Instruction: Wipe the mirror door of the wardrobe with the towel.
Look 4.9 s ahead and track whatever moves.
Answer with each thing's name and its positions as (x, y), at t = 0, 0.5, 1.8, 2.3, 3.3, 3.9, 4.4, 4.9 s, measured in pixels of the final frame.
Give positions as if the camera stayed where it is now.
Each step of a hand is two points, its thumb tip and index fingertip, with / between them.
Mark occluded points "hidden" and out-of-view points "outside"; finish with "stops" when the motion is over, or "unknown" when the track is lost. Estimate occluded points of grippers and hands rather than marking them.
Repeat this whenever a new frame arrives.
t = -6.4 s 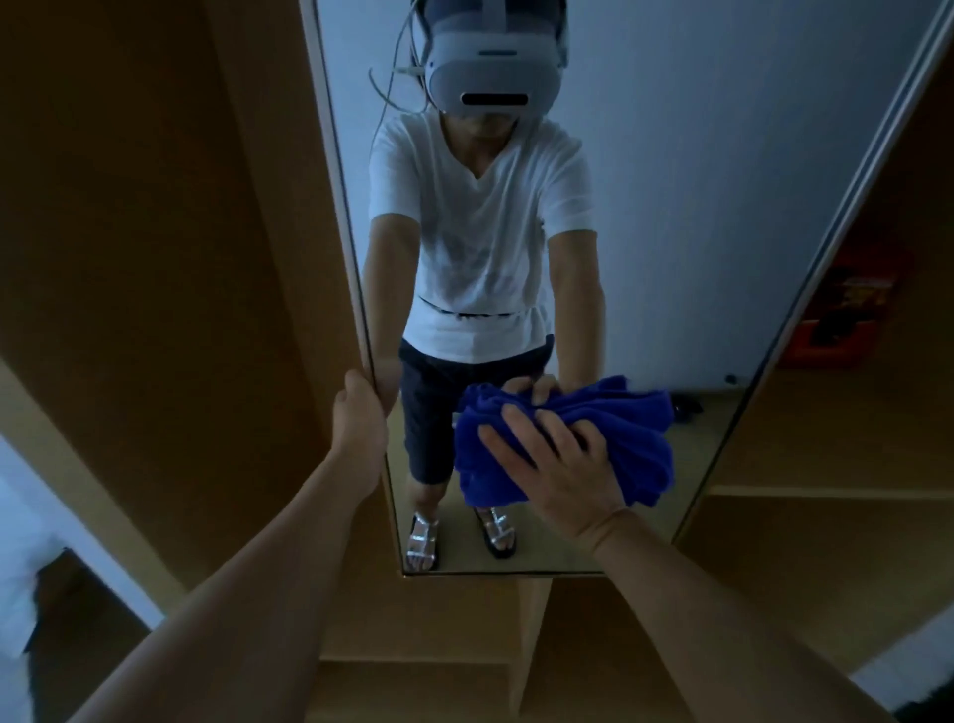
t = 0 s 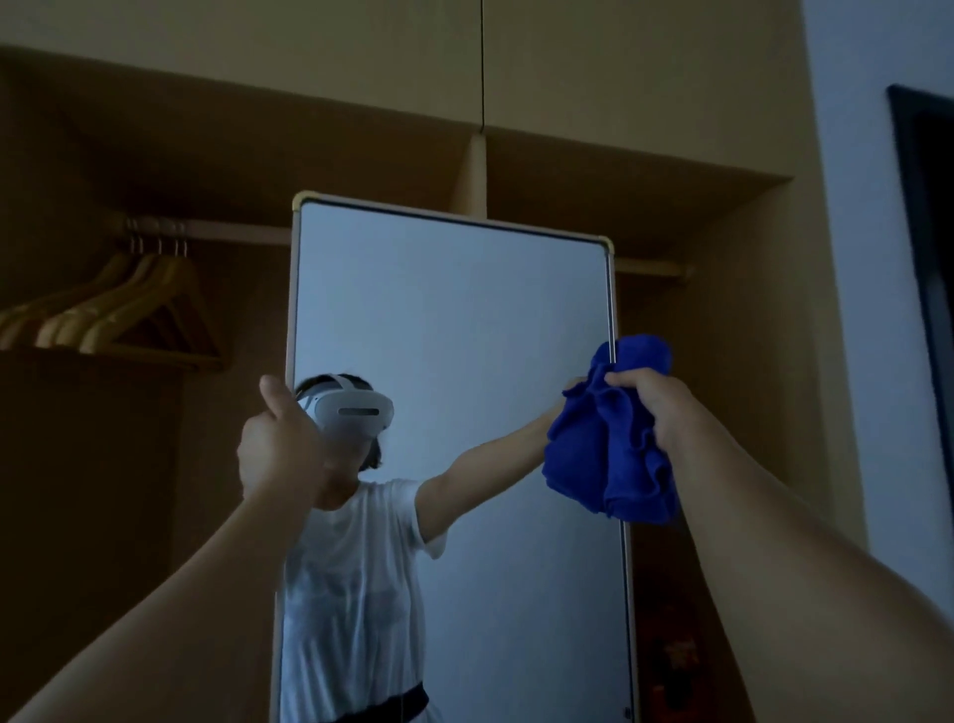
blue towel: (614, 432) (587, 302) (354, 433) (338, 678) outside (571, 645) (592, 650) (584, 639)
framed wardrobe mirror door: (455, 552) (460, 523) (476, 572) (469, 599) (479, 600) (463, 574) (463, 581) (459, 570)
left hand: (255, 373)/(287, 413) (260, 377)/(300, 421) (261, 518)/(306, 539) (180, 580)/(282, 584) (277, 579)/(287, 590) (274, 589)/(292, 585) (271, 593)/(276, 602) (275, 599)/(276, 596)
right hand: (595, 379)/(618, 391) (590, 251)/(627, 243) (275, 459)/(260, 405) (265, 721)/(263, 635) outside (532, 690)/(522, 600) (589, 611)/(635, 560) (580, 607)/(614, 563)

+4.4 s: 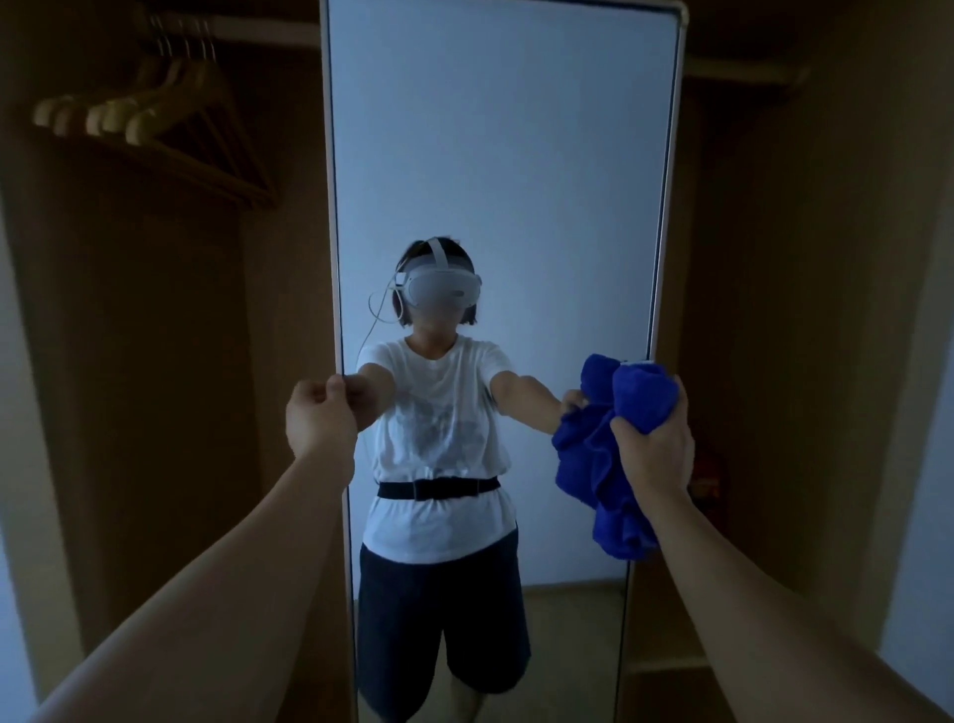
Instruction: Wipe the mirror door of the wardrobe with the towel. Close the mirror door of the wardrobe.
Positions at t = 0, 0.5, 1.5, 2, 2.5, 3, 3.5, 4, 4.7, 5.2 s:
blue towel: (614, 447) (608, 442) (620, 455) (639, 488) (646, 552) (625, 597) (582, 671) (561, 718) (525, 655) (564, 636)
framed wardrobe mirror door: (496, 380) (494, 373) (504, 368) (507, 398) (514, 418) (515, 436) (507, 432) (496, 416) (484, 389) (477, 378)
left hand: (327, 375)/(332, 383) (331, 380)/(332, 381) (334, 376)/(347, 385) (390, 460)/(399, 465) (553, 545)/(561, 531) (570, 600)/(586, 581) (514, 620)/(514, 618) (484, 595)/(490, 602) (473, 543)/(478, 557) (473, 506)/(483, 530)
right hand: (616, 416)/(669, 375) (607, 414)/(647, 381) (613, 423)/(644, 393) (618, 446)/(657, 408) (615, 500)/(629, 460) (587, 538)/(598, 503) (554, 609)/(566, 551) (501, 614)/(539, 580) (497, 565)/(529, 553) (491, 600)/(493, 587)

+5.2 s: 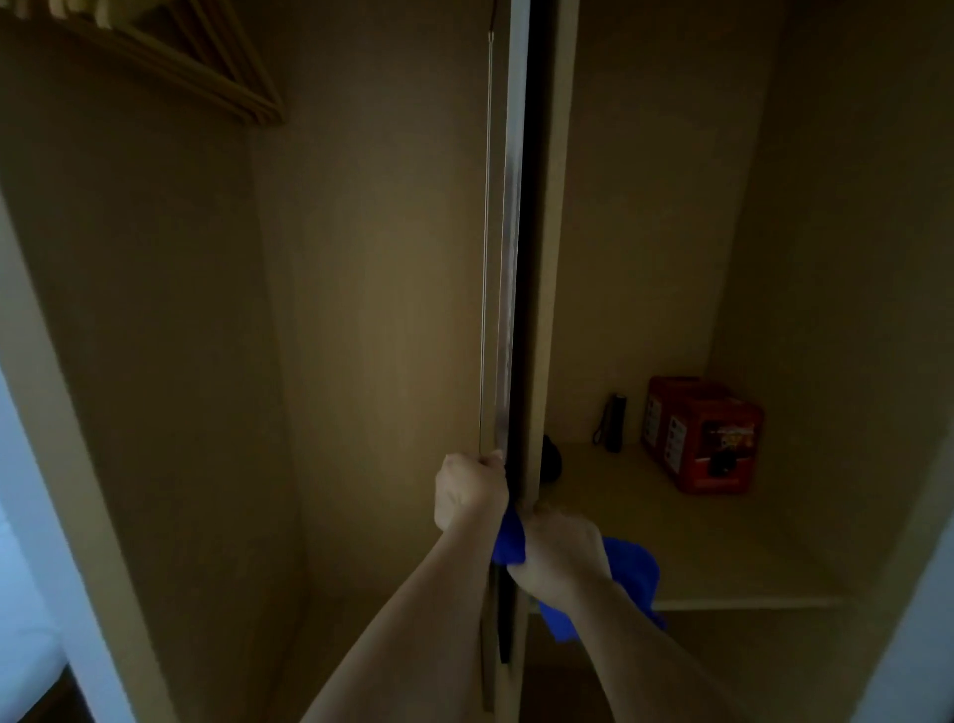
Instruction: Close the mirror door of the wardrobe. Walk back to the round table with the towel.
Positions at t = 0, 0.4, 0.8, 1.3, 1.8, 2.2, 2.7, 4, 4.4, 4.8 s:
blue towel: (581, 578) (565, 563) (542, 579) (494, 665) outside outside outside outside hidden hidden
left hand: (491, 448)/(501, 472) (487, 436)/(502, 456) (474, 460)/(494, 475) (489, 561)/(464, 581) outside outside outside outside unknown
right hand: (507, 540)/(510, 527) (492, 531)/(491, 487) (493, 528)/(502, 494) (449, 631)/(471, 575) outside outside outside outside unknown

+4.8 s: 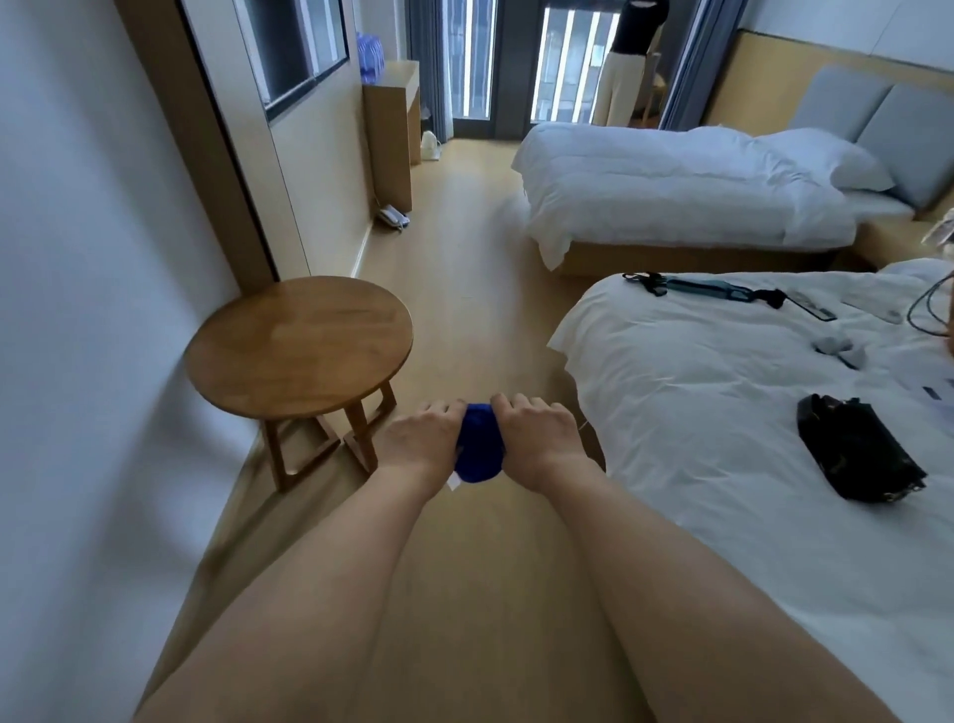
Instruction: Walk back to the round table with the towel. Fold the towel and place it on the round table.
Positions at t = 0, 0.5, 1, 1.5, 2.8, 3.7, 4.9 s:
blue towel: (479, 443) (483, 313) (468, 269) (408, 231) (320, 253) (332, 306) (288, 303)
left hand: (461, 432)/(462, 400) (468, 307)/(465, 289) (453, 263)/(449, 251) (395, 230)/(389, 217) (324, 249)/(312, 259) (315, 313)/(315, 306) (301, 314)/(293, 308)
right hand: (506, 436)/(497, 405) (500, 305)/(489, 285) (481, 261)/(469, 247) (418, 221)/(407, 213) (319, 245)/(305, 247) (329, 306)/(317, 312) (302, 294)/(286, 301)

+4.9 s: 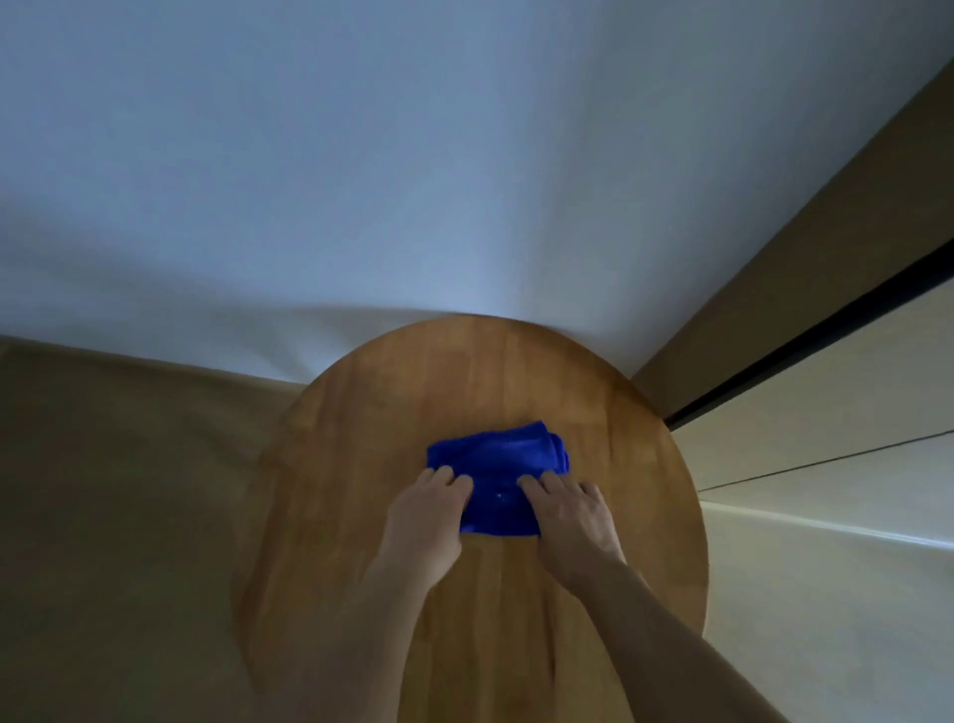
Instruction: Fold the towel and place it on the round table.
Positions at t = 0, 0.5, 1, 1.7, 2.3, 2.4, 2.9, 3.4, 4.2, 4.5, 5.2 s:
blue towel: (498, 477) (492, 537) (498, 538) (492, 548) (495, 516) (497, 514) (508, 522) (509, 486) (490, 417) (488, 474) (477, 553)
left hand: (459, 511)/(471, 493) (436, 515)/(435, 510) (473, 515)/(479, 521) (479, 490)/(504, 494) (481, 458)/(492, 447) (444, 424)/(456, 439) (460, 491)/(461, 471) (489, 429)/(516, 440) (428, 403)/(403, 356) (412, 494)/(438, 434) (420, 538)/(417, 503)
right hand: (536, 507)/(517, 469) (516, 534)/(521, 522) (557, 552)/(578, 549) (546, 519)/(550, 444) (516, 457)/(504, 475) (523, 438)/(531, 465) (540, 495)/(548, 452) (587, 431)/(531, 451) (572, 406)/(559, 362) (558, 485)/(548, 436) (549, 532)/(538, 485)

